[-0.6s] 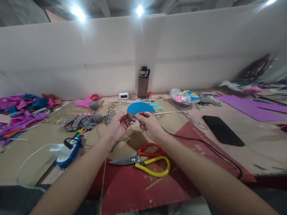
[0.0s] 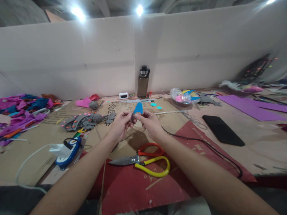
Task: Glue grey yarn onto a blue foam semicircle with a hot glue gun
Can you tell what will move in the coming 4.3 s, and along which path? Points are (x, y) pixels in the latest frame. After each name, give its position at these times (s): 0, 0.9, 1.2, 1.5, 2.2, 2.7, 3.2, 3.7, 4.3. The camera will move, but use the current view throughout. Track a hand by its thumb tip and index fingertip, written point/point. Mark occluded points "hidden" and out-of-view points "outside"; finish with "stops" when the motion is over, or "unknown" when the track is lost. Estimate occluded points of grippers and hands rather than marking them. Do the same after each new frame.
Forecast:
blue foam crescent with grey base: (138, 110) (127, 106) (127, 108) (128, 109) (128, 108) (126, 108) (127, 108) (129, 107) (129, 107)

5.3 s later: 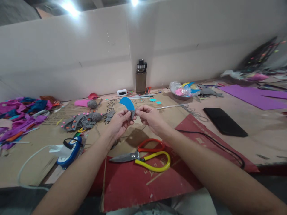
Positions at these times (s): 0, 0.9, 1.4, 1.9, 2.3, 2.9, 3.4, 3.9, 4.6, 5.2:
blue foam crescent with grey base: (128, 105) (123, 102) (127, 104) (131, 104) (140, 103) (141, 103) (139, 103) (139, 102) stops
left hand: (133, 112)/(132, 113) (131, 112)/(125, 109) (133, 114)/(128, 109) (133, 114)/(132, 111) (133, 113)/(130, 111) (133, 113)/(130, 112) (130, 111)/(126, 112) (130, 111)/(126, 112) (129, 111)/(127, 112) (127, 110)/(128, 110)

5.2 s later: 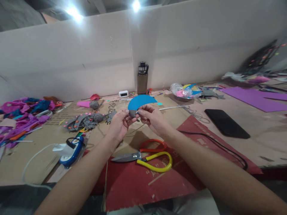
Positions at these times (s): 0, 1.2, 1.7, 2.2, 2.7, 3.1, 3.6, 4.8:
blue foam crescent with grey base: (140, 101) (127, 104) (128, 106) (128, 105) (126, 104) (127, 104) (129, 104) (129, 104)
left hand: (130, 110)/(131, 110) (137, 114)/(135, 114) (138, 115)/(133, 113) (135, 112)/(132, 112) (132, 111)/(128, 113) (132, 111)/(129, 113) stops

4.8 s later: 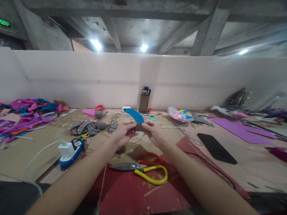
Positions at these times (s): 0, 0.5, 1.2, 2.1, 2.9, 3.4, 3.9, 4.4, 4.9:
blue foam crescent with grey base: (135, 116) (139, 113) (140, 113) (141, 112) (142, 113) (142, 112) (145, 110) (142, 112) (137, 117)
left hand: (137, 124)/(136, 123) (136, 122)/(136, 126) (132, 121)/(132, 130) (136, 126)/(137, 128) (137, 122)/(135, 130) (138, 126)/(139, 123) (135, 123)/(133, 126) (131, 117)/(135, 121) (140, 127)/(138, 133)
right hand: (142, 124)/(143, 126) (145, 121)/(147, 124) (145, 121)/(149, 124) (147, 120)/(149, 122) (147, 119)/(152, 123) (147, 120)/(151, 123) (149, 119)/(153, 122) (147, 120)/(150, 124) (144, 123)/(147, 127)

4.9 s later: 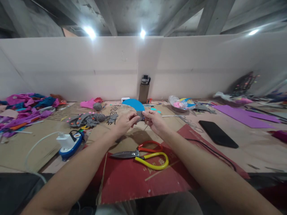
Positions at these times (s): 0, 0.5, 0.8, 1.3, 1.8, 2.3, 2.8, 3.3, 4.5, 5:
blue foam crescent with grey base: (135, 106) (138, 102) (141, 101) (135, 106) (134, 107) (134, 107) (133, 109) (136, 106) (136, 109) (143, 106)
left hand: (139, 116)/(136, 123) (132, 111)/(130, 116) (128, 113)/(128, 111) (137, 113)/(137, 114) (135, 114)/(135, 116) (136, 115)/(136, 115) (135, 115)/(135, 117) (136, 114)/(137, 115) (138, 115)/(136, 117) (140, 115)/(140, 115)
right hand: (143, 112)/(146, 116) (144, 110)/(148, 114) (146, 108)/(151, 113) (142, 112)/(145, 115) (141, 113)/(144, 116) (141, 113)/(144, 116) (140, 114)/(142, 117) (142, 113)/(145, 116) (140, 113)/(141, 116) (140, 114)/(137, 115)

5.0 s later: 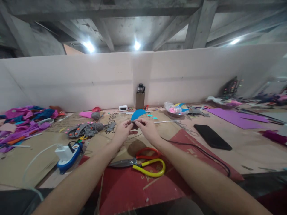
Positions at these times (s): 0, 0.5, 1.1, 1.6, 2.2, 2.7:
blue foam crescent with grey base: (139, 115) (138, 115) (138, 115) (130, 111) (125, 111) (123, 111)
left hand: (136, 123)/(137, 123) (132, 123)/(131, 122) (131, 120)/(131, 119) (123, 116)/(123, 116) (119, 117)/(120, 116) (117, 117)/(118, 117)
right hand: (136, 122)/(134, 123) (136, 122)/(135, 124) (137, 122)/(136, 124) (138, 119)/(140, 123) (141, 117)/(142, 119) (138, 121)/(141, 129)

